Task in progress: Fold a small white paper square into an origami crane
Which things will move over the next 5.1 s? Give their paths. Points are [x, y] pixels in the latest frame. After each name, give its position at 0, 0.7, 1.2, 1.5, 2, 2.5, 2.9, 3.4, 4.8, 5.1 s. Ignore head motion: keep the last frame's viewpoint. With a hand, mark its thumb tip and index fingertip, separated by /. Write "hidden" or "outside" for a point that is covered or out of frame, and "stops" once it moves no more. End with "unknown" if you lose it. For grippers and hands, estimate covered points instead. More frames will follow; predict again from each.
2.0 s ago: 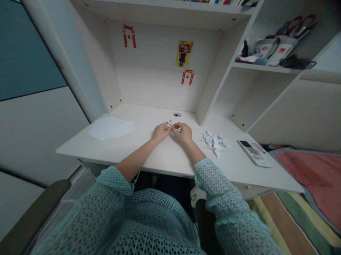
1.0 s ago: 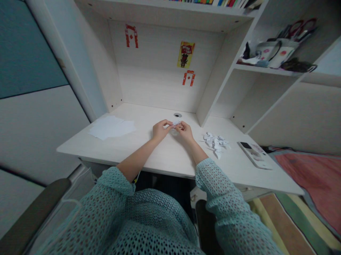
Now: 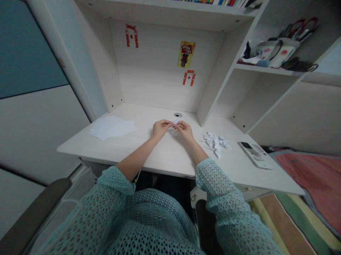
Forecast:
left hand: [173, 124]/[172, 124] [173, 124]/[170, 125] [173, 124]/[171, 125] [172, 126]/[171, 123] [174, 127]/[172, 128] [172, 125]/[171, 127] [173, 123]/[171, 127] [170, 122]/[168, 126] [169, 120]/[169, 124] [168, 119]/[169, 122]
right hand: [175, 125]/[176, 126] [174, 126]/[175, 126] [175, 125]/[175, 126] [173, 126]/[174, 126] [174, 127]/[173, 126] [173, 127]/[171, 126] stops

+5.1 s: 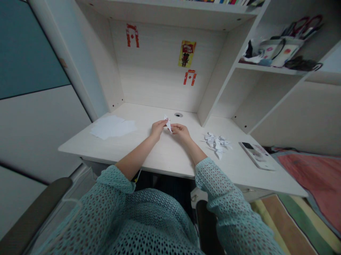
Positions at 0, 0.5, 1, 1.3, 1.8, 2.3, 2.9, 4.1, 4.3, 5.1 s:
left hand: [169, 119]/[170, 122] [170, 120]/[170, 124] [171, 122]/[173, 128] [171, 123]/[172, 129] [170, 123]/[172, 124] [170, 120]/[173, 124] [172, 122]/[173, 125] [169, 120]/[171, 123] stops

